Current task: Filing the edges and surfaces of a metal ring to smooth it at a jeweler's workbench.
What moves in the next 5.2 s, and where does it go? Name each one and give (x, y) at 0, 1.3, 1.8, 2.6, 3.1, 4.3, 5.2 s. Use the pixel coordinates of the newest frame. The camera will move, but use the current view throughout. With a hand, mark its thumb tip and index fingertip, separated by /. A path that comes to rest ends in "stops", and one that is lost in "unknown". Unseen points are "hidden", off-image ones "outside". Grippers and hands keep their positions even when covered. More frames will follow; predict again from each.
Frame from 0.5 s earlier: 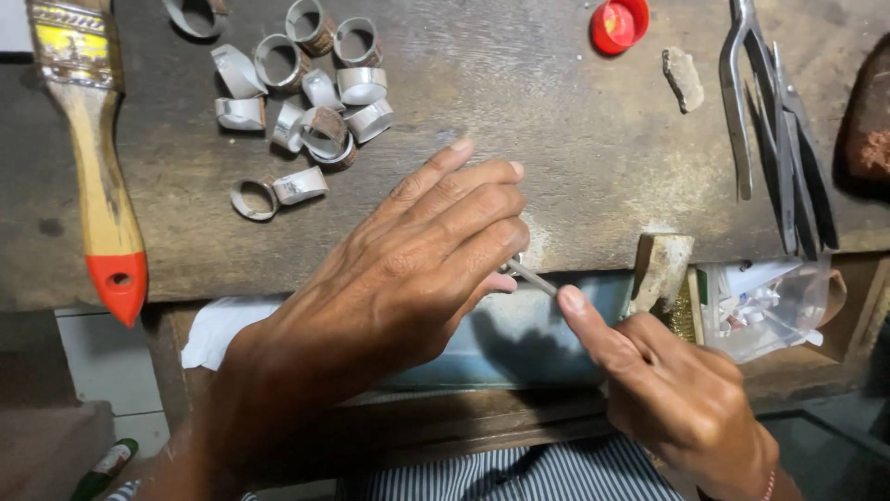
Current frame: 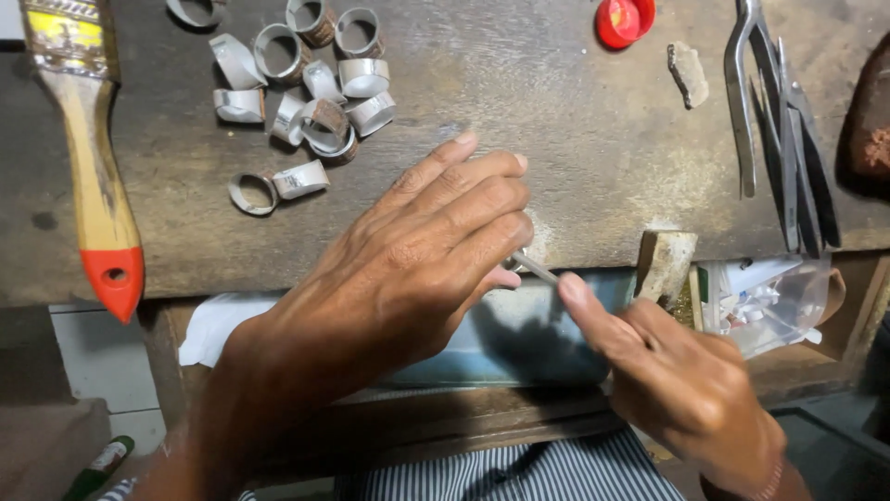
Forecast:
slim metal hand file: (542, 274) (529, 269) (520, 258) (529, 273) (518, 263) (544, 286) (544, 281)
left hand: (513, 269)/(525, 240) (517, 269)/(515, 240) (519, 270)/(514, 228) (507, 271)/(505, 249) stops
right hand: (635, 325)/(579, 289) (624, 314)/(559, 283) (615, 302)/(548, 270) (605, 318)/(557, 284) (608, 302)/(543, 268) (646, 324)/(575, 297) (657, 320)/(576, 296)

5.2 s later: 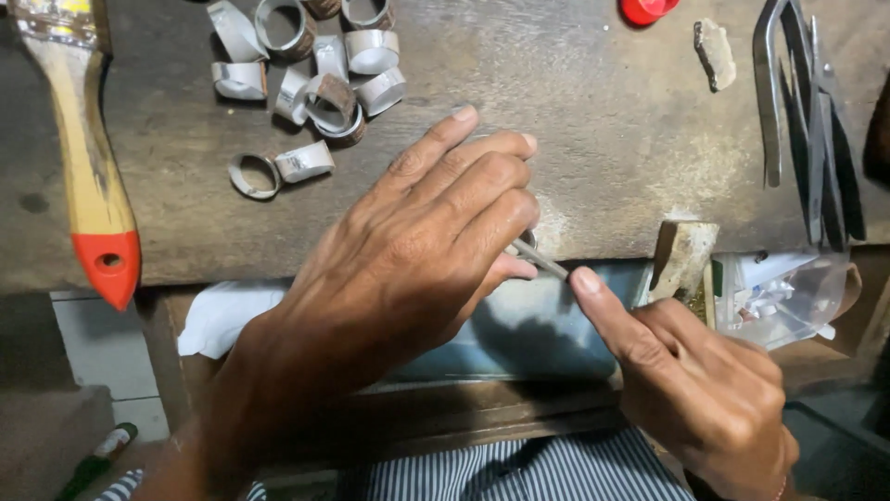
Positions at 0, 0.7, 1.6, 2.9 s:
slim metal hand file: (552, 267) (547, 260) (526, 245) (535, 260)
left hand: (527, 257)/(514, 234) (518, 255)/(517, 236) (508, 256)/(523, 241) (524, 276)/(521, 252)
right hand: (670, 309)/(586, 283) (650, 297)/(578, 272) (613, 282)/(548, 253) (617, 302)/(566, 269)

